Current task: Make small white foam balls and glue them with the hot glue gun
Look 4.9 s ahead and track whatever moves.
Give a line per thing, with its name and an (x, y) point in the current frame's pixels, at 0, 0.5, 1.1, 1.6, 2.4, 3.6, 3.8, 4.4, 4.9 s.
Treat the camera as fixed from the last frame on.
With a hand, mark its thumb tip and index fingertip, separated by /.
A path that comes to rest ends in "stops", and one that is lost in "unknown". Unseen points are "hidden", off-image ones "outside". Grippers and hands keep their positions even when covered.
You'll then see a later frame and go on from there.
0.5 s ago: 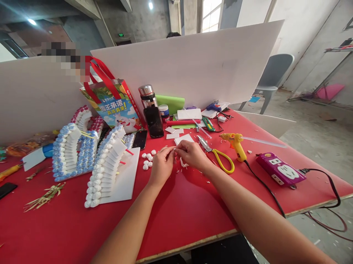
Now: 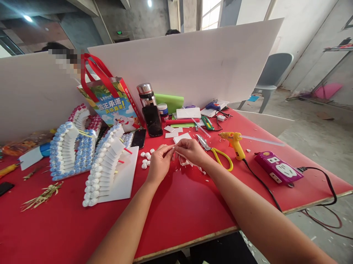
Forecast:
thin white foam sheet piece: (175, 147) (185, 161) (186, 162) (185, 166) (183, 158) (178, 155) (179, 155) (183, 160) (184, 161)
right hand: (175, 148)/(177, 152) (175, 141)/(176, 150) (174, 147)/(178, 150) (174, 148)/(176, 151) (174, 149)/(177, 152) (175, 149)/(176, 151) (174, 148)/(176, 150) (174, 145)/(175, 149) (174, 149)/(176, 150)

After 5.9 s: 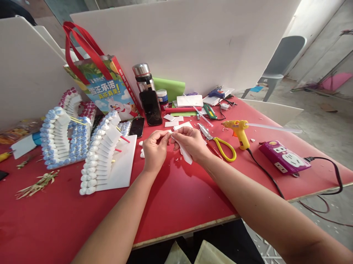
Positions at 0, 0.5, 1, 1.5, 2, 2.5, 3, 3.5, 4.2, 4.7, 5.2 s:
thin white foam sheet piece: (184, 153) (187, 153) (187, 149) (189, 153) (184, 145) (180, 144) (171, 135) (171, 137) (174, 139) (183, 147) (181, 146)
left hand: (171, 134)/(171, 134) (173, 137)/(175, 134) (173, 138)/(174, 138) (175, 140)/(175, 138) (173, 137)/(173, 135) (172, 137)/(173, 136) (172, 136)/(172, 135) (173, 139)/(170, 138) (175, 140)/(175, 141) (174, 138)/(176, 136) (174, 137)/(176, 133)

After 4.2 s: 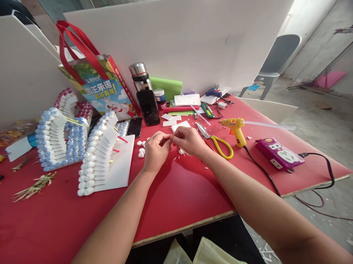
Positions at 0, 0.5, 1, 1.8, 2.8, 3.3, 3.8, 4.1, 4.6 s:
thin white foam sheet piece: (172, 139) (181, 146) (179, 145) (178, 143) (181, 150) (179, 149) (178, 147) (179, 138) (173, 135)
left hand: (172, 139)/(173, 140) (172, 137)/(173, 135) (171, 136)/(173, 133) (176, 140)/(177, 136) (175, 140)/(178, 136) (173, 138)/(177, 134) (174, 137)/(175, 134) stops
right hand: (171, 138)/(175, 141) (172, 135)/(176, 139) (172, 134)/(175, 139) (175, 138)/(175, 142) (176, 139)/(178, 143) (174, 137)/(178, 142) (175, 136)/(177, 141) (178, 125)/(175, 136) (171, 133)/(170, 136)

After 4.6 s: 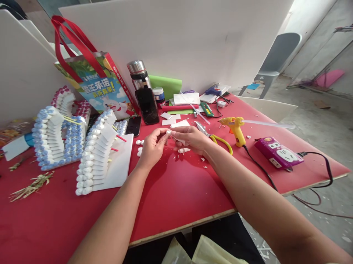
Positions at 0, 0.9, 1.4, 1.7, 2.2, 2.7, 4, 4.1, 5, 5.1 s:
left hand: (170, 134)/(171, 133) (170, 136)/(170, 134) (171, 137)/(170, 135) (173, 139)/(171, 136) (173, 137)/(169, 135) (171, 138)/(166, 136) (172, 140)/(165, 137) (172, 141)/(166, 138) (174, 142)/(168, 140) (174, 140)/(170, 138)
right hand: (170, 132)/(169, 135) (174, 136)/(173, 140) (172, 136)/(172, 140) (172, 138)/(173, 142) (171, 137)/(173, 140) (177, 121)/(169, 133) (173, 139)/(170, 143) (173, 140)/(170, 144) (169, 140)/(170, 146) (170, 138)/(171, 144)

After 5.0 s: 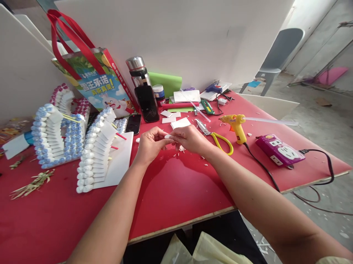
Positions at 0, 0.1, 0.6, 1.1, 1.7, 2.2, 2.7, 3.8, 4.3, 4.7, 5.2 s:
left hand: (174, 140)/(168, 137) (174, 138)/(170, 136) (172, 136)/(173, 135) (171, 134)/(172, 133) (171, 133)/(171, 134) (171, 134)/(171, 134) (171, 136)/(172, 136) (171, 136)/(172, 135) (172, 133)/(171, 134) (172, 133)/(171, 134) (172, 137)/(170, 135)
right hand: (169, 137)/(171, 144) (170, 136)/(171, 142) (170, 137)/(174, 143) (173, 127)/(173, 135) (170, 133)/(175, 140) (171, 127)/(173, 135) (174, 134)/(172, 136) (170, 135)/(170, 140) (173, 136)/(174, 142) (173, 135)/(175, 139) (174, 137)/(172, 139)

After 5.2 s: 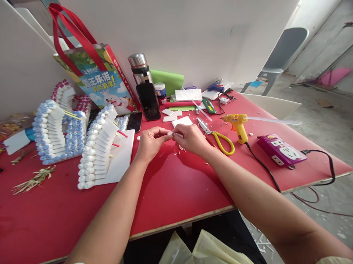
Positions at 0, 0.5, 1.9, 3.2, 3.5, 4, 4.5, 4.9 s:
right hand: (176, 135)/(173, 137) (175, 135)/(173, 138) (174, 134)/(176, 137) (173, 134)/(172, 137) (173, 135)/(172, 139) (174, 135)/(172, 138) (167, 136)/(172, 138) (167, 134)/(174, 136)

